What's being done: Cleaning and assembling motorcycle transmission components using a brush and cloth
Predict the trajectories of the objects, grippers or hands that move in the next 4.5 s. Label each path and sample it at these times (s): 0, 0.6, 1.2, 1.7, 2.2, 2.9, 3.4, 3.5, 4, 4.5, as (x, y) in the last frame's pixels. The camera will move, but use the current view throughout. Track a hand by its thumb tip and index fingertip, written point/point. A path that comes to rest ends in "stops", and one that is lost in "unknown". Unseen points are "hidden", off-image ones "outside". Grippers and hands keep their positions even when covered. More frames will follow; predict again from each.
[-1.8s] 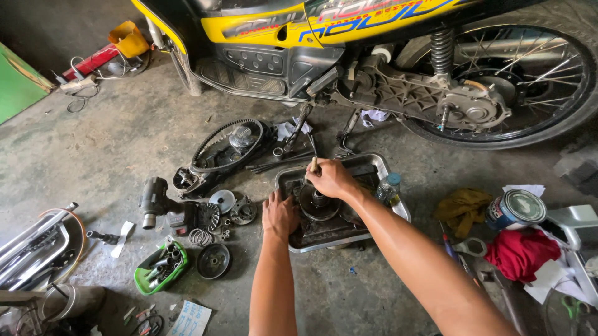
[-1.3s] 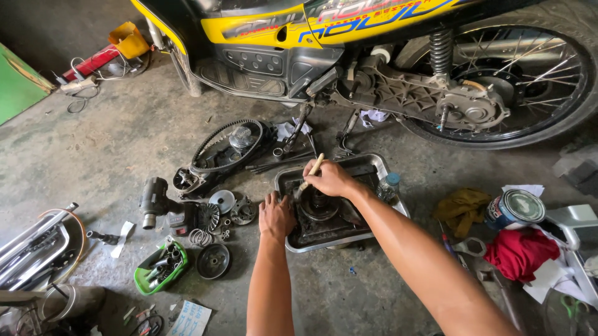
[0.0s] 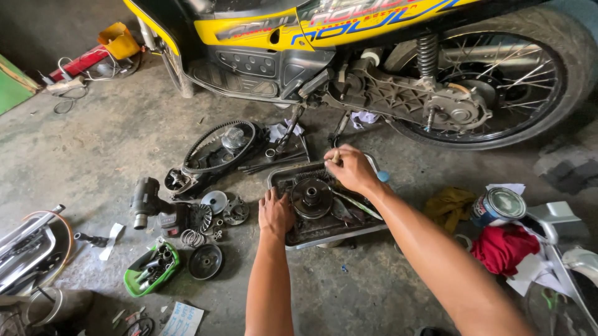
wooden-handled paintbrush: (335, 161) (356, 224) (330, 219) stops
white toothbrush: (358, 204) (358, 204) hidden hidden hidden (357, 196) (330, 185) (329, 181) (333, 186) (328, 186)
left hand: (291, 208)/(287, 198) (295, 204)/(290, 196) (297, 204)/(292, 197) (297, 205)/(292, 195) (297, 206)/(292, 196) (297, 209)/(293, 196) (306, 213)/(296, 195) (308, 212)/(296, 196) stops
right hand: (331, 162)/(325, 159) (358, 216)/(352, 216) (355, 207)/(353, 209) (355, 203)/(351, 202) (358, 205)/(353, 195) (363, 197)/(367, 198) (340, 193)/(336, 191) (342, 192)/(338, 190) (346, 200)/(342, 197) (341, 198)/(338, 193)

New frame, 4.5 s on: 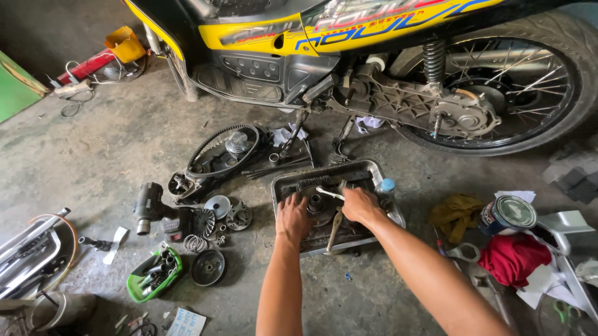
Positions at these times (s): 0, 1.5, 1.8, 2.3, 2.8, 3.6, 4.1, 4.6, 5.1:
white toothbrush: (335, 195) (338, 199) (335, 202) (333, 198) (336, 206) (333, 199) (338, 203) (339, 216) (344, 214)
left hand: (314, 222)/(306, 200) (320, 220)/(306, 203) (318, 212)/(308, 198) (318, 206)/(309, 196) (321, 209)/(308, 196) (319, 215)/(305, 201) (311, 214)/(309, 195) (313, 207)/(308, 197) (312, 207)/(308, 197)
right hand: (348, 205)/(345, 200) (347, 206)/(342, 204) (348, 210)/(344, 205) (347, 209)/(338, 199) (350, 214)/(344, 208) (347, 208)/(339, 203) (352, 212)/(349, 207) (356, 222)/(350, 218) (359, 219)/(354, 210)

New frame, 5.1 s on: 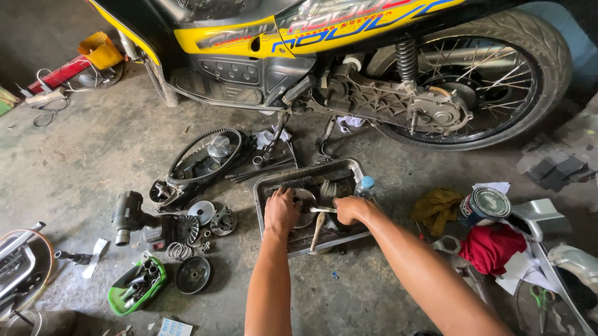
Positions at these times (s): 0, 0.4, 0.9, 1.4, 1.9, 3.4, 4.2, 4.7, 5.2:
white toothbrush: (329, 210) (329, 210) (327, 208) (326, 205) (326, 211) (327, 206) (323, 197) (323, 196) (324, 201)
left hand: (297, 205)/(293, 195) (297, 203)/(292, 196) (296, 204)/(291, 197) (298, 203)/(291, 199) (299, 203)/(291, 199) (299, 202)/(285, 200) (289, 206)/(282, 203) (277, 209)/(280, 204) (280, 213)/(278, 203)
right hand: (343, 215)/(339, 206) (346, 217)/(341, 211) (343, 215)/(339, 207) (341, 211)/(337, 209) (343, 214)/(340, 213) (340, 214)/(340, 210) (336, 210)/(339, 206) (337, 207)/(322, 189) (335, 208)/(332, 209)

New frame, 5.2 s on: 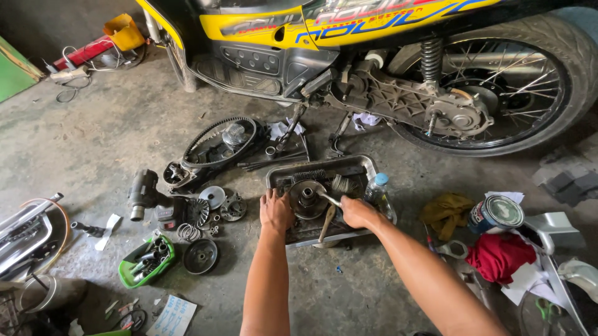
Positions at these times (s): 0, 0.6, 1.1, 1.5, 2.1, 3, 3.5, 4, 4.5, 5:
right hand: (344, 208)/(341, 209) (346, 206)/(343, 209) (345, 210)/(346, 213) (344, 211)/(347, 208) (351, 211)/(354, 209) (348, 207)/(357, 218) (345, 203)/(348, 207) (344, 199)/(351, 202) (339, 190)/(345, 192) (341, 197)/(345, 197)

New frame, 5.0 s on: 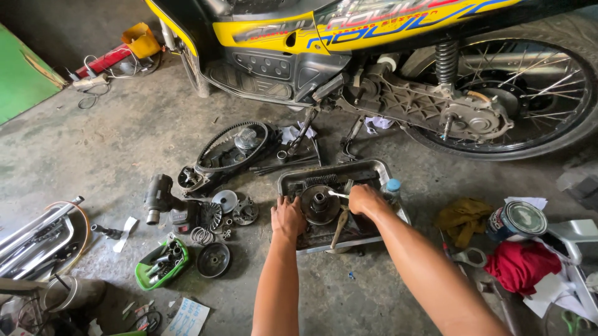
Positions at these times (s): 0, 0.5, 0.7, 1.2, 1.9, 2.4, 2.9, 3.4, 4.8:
white toothbrush: (345, 196) (344, 195) (334, 194) (326, 194) (346, 198) (341, 193) (332, 193) (328, 192) (330, 188)
right hand: (353, 202)/(357, 202) (357, 198)/(359, 198) (343, 198)/(344, 199) (336, 198)/(336, 201) (356, 200)/(362, 201) (351, 190)/(357, 192) (343, 192)/(341, 193) (339, 192)/(336, 193) (336, 180)/(348, 175)

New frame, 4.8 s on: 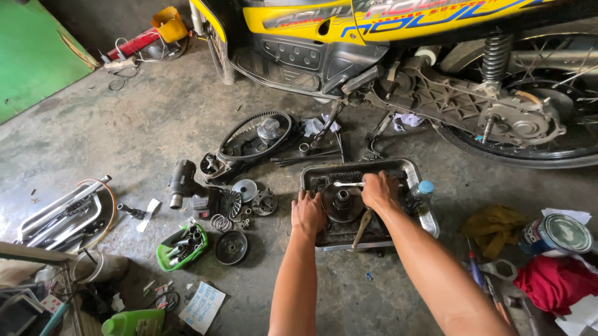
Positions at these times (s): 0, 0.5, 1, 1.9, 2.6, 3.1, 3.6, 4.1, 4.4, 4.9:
white toothbrush: (354, 184) (350, 186) (348, 185) (353, 190) (365, 191) (358, 194) (370, 191) (357, 215) stops
left hand: (324, 214)/(319, 200) (324, 213)/(318, 200) (323, 213)/(318, 199) (324, 212)/(318, 199) (324, 211)/(321, 201) (326, 209)/(324, 200) (324, 200)/(320, 196) (318, 210)/(310, 194) (334, 212)/(324, 201) (328, 209)/(319, 198)
right hand: (362, 177)/(374, 172) (362, 187)/(358, 184) (358, 186)/(360, 185) (361, 188)/(367, 192) (376, 191)/(381, 193) (365, 197)/(368, 200) (378, 202)/(384, 198) (371, 232)/(360, 218) (363, 234)/(355, 217) (368, 238)/(360, 216)

